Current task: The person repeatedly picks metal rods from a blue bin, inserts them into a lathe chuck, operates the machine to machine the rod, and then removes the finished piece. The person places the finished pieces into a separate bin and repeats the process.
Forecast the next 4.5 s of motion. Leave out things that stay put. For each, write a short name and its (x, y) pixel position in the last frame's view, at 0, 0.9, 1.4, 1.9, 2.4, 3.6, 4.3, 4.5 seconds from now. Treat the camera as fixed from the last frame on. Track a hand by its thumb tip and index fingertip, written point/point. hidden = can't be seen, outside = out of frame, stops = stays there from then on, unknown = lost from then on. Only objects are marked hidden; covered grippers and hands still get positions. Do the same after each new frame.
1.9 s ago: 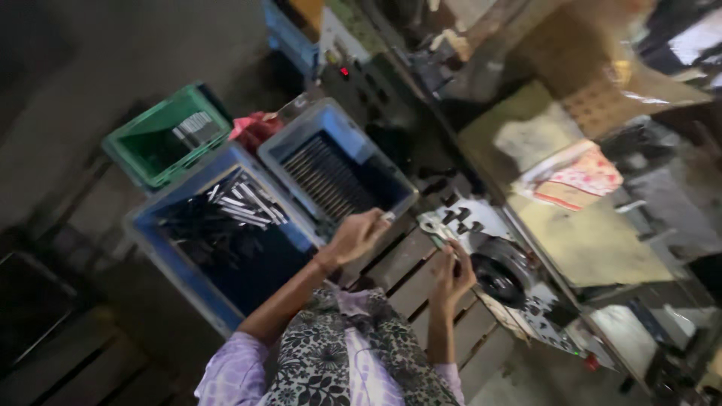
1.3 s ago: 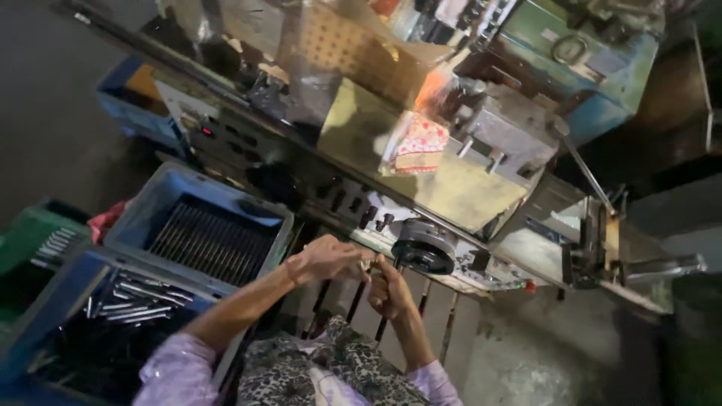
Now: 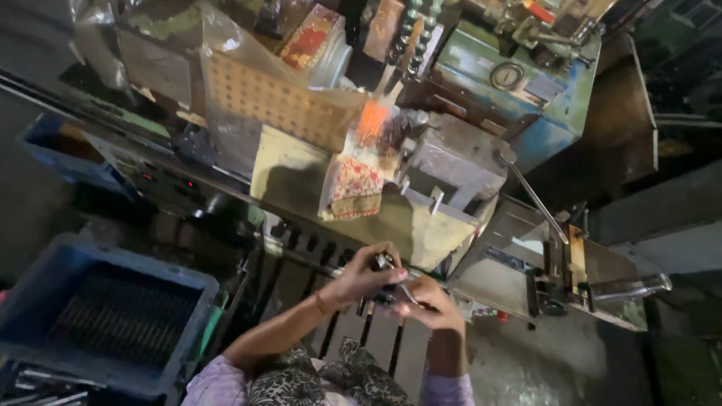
steel rod: (405, 290) (416, 196) (381, 141) (376, 141) (376, 143) (379, 130) (375, 125) (368, 121)
ring-shaped metal drive dog: (384, 262) (393, 181) hidden hidden hidden (364, 103) (354, 110) (347, 109)
left hand: (403, 274)/(397, 271) (408, 181)/(404, 183) (382, 105)/(366, 105) (377, 104)/(370, 106) (377, 106)/(369, 106) (386, 107)/(378, 104) (378, 112)/(364, 106) (371, 110)/(354, 104)
right hand: (399, 309)/(397, 310) (417, 214)/(420, 222) (552, 208)/(560, 217) (558, 213)/(558, 232) (560, 213)/(559, 231) (563, 217)/(564, 236) (567, 223)/(565, 240) (567, 223)/(566, 240)

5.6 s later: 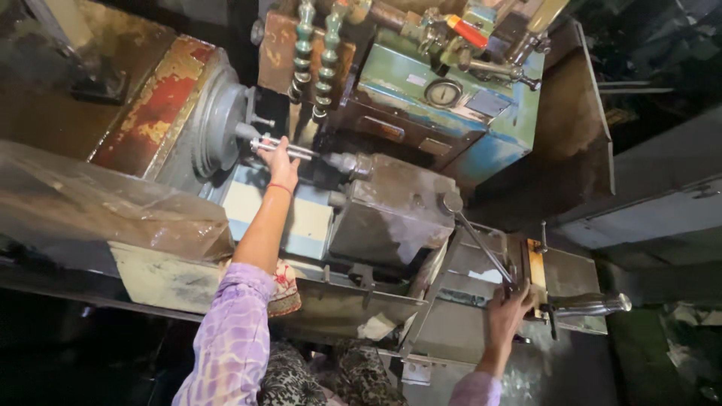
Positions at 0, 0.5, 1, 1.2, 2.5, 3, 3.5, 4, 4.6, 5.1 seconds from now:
steel rod: hidden (275, 192) (254, 308) (245, 315) outside hidden hidden hidden hidden hidden
ring-shaped metal drive dog: hidden (277, 180) (256, 304) (249, 309) (15, 402) (171, 387) outside outside outside outside
long metal tailstock lever: (485, 248) (485, 263) (485, 263) (485, 263) hidden hidden hidden hidden hidden hidden
left hand: (285, 132)/(269, 131) (297, 191)/(298, 201) (277, 306)/(273, 293) (272, 308)/(272, 296) outside outside outside outside outside outside
right hand: (504, 288)/(522, 280) (428, 334)/(421, 341) (333, 313)/(324, 322) (296, 306)/(287, 315) outside outside/(183, 399) outside outside outside outside

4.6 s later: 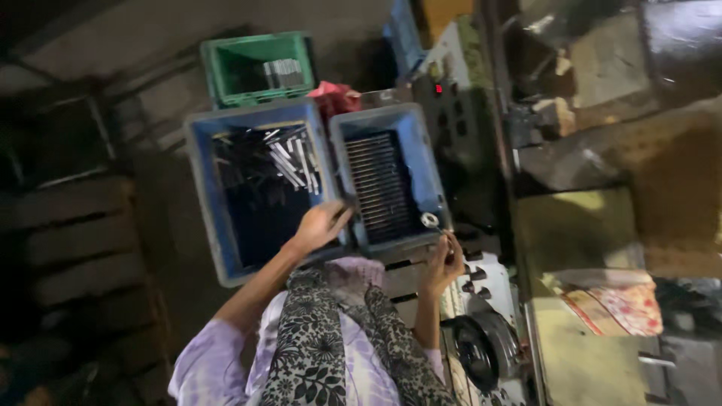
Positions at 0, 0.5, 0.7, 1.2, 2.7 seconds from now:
ring-shaped metal drive dog: (432, 222) (383, 201) (384, 202) (390, 202) (390, 200)
large blue bin of loose rods: (269, 189) (271, 188) (260, 184) (225, 177) (259, 215)
left hand: (347, 218)/(342, 217) (284, 267)/(285, 263) (260, 266)/(265, 257) (189, 250)/(197, 234) (304, 256)/(311, 246)
right hand: (444, 238)/(444, 232) (392, 212)/(392, 208) (396, 213)/(397, 208) stops

